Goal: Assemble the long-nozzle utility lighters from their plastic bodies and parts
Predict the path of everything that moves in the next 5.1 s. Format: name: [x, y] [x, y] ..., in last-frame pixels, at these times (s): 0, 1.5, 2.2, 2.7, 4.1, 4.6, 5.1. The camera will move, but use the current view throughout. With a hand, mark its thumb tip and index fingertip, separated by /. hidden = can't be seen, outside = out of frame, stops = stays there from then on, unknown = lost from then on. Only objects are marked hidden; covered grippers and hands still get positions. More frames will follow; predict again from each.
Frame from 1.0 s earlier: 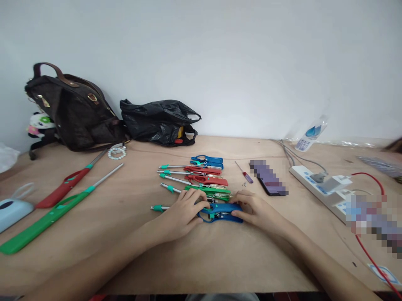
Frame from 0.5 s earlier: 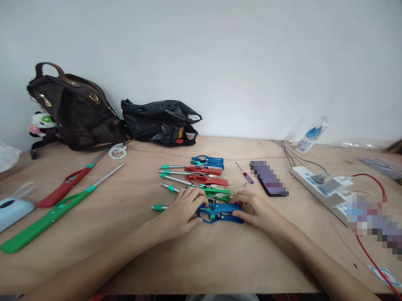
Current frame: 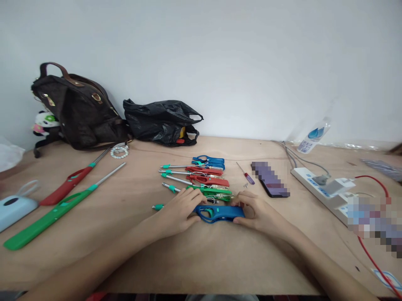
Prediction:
blue long-nozzle lighter: [211, 214] [210, 214] [210, 214] [211, 209] [229, 208] [224, 212] [221, 217]
teal nozzle collar: [159, 207] [158, 207] [157, 206] [156, 204] [179, 193] [199, 209] [208, 214]
left hand: [198, 215]/[205, 209] [196, 211]/[200, 211] [194, 213]/[199, 213] [199, 207]/[200, 210] [189, 201]/[191, 188] [203, 211]/[192, 213] [213, 218]/[204, 221]
right hand: [234, 219]/[233, 210] [236, 226]/[237, 214] [233, 226]/[231, 216] [233, 216]/[229, 213] [226, 212]/[227, 210] [228, 215]/[223, 215] [224, 213]/[219, 218]

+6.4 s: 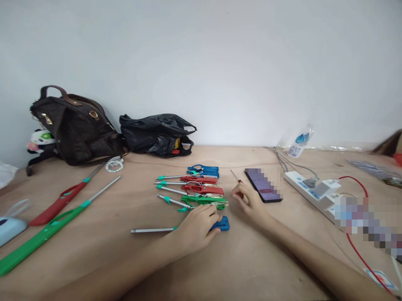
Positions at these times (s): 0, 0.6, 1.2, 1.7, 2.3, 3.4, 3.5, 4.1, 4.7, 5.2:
small red-handled screwdriver: [239, 180] [239, 180] [239, 180] [240, 181] [242, 194] [232, 202] [232, 201] [232, 207] stops
right hand: [234, 195]/[232, 201] [223, 219]/[227, 224] [224, 222]/[224, 220] [241, 187]/[243, 189] [250, 180]/[248, 180] [225, 195]/[232, 197] [226, 193]/[232, 195] [230, 202]/[237, 202] [229, 203]/[234, 202] [230, 205]/[230, 204]

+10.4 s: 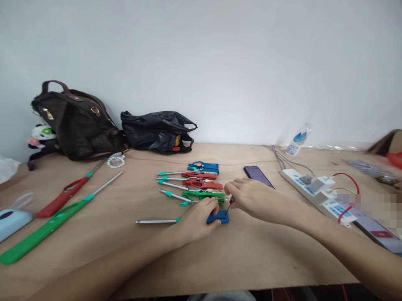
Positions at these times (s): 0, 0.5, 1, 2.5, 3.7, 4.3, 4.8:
small red-handled screwdriver: [232, 201] [229, 200] [231, 184] [226, 180] stops
green lighter cover half: [205, 195] [205, 195] [205, 195] [206, 194] [210, 193] [213, 196] [209, 201]
green lighter body half: [210, 200] [210, 200] [210, 200] [210, 200] [210, 190] stops
metal nozzle with wired lighter mechanism: [180, 197] [180, 197] [180, 197] [185, 192] [183, 186] stops
left hand: [218, 222]/[215, 218] [218, 222]/[215, 219] [220, 232]/[219, 230] [191, 192]/[191, 195] [186, 182]/[187, 187] [185, 182]/[186, 187] [187, 186]/[190, 190]
right hand: [230, 200]/[232, 201] [229, 200]/[233, 200] [232, 190]/[232, 188] [222, 203]/[222, 204] [229, 192]/[231, 198] [227, 189]/[237, 199] [223, 192]/[231, 202]

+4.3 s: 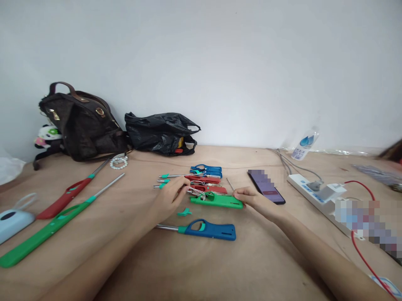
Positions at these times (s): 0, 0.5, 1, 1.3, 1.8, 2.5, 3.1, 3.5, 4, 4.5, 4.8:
green lighter cover half: [217, 201] [213, 207] [213, 208] [209, 212] stops
green lighter body half: [215, 198] [214, 197] [214, 199] [210, 199] [207, 204] stops
metal nozzle with wired lighter mechanism: [185, 190] [187, 192] [184, 190] [184, 189] [189, 194] [188, 193] [191, 197] [190, 201] [191, 205] stops
left hand: [187, 186]/[189, 192] [190, 190]/[192, 195] [186, 184]/[188, 189] [185, 183]/[187, 188] [190, 188]/[191, 192] [190, 189]/[191, 192] [193, 198]/[194, 196] [190, 200]/[191, 197] [190, 205]/[191, 205] [196, 207]/[194, 206] [194, 206]/[194, 207]
right hand: [231, 195]/[241, 205] [227, 198]/[236, 209] [228, 201]/[233, 209] [226, 216]/[225, 215] [213, 210]/[208, 204] [215, 199]/[212, 198] [226, 203]/[220, 199] [224, 206]/[220, 204] [222, 210]/[219, 209] [228, 207]/[224, 208] [225, 211]/[222, 212]

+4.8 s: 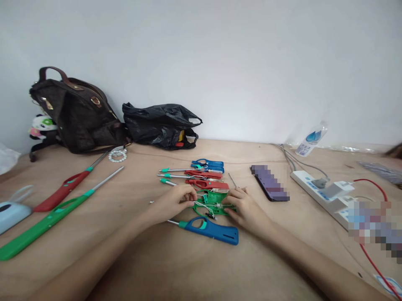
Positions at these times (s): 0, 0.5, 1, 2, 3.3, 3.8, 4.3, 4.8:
left hand: [195, 202]/[195, 203] [189, 201]/[193, 204] [191, 205]/[192, 207] [192, 204]/[193, 207] [183, 203]/[185, 207] [184, 202]/[188, 208] [198, 204]/[197, 207] [199, 203]/[199, 209]
right hand: [226, 207]/[223, 207] [225, 208]/[222, 209] [225, 208]/[222, 209] [225, 208]/[222, 207] [213, 205]/[213, 207] stops

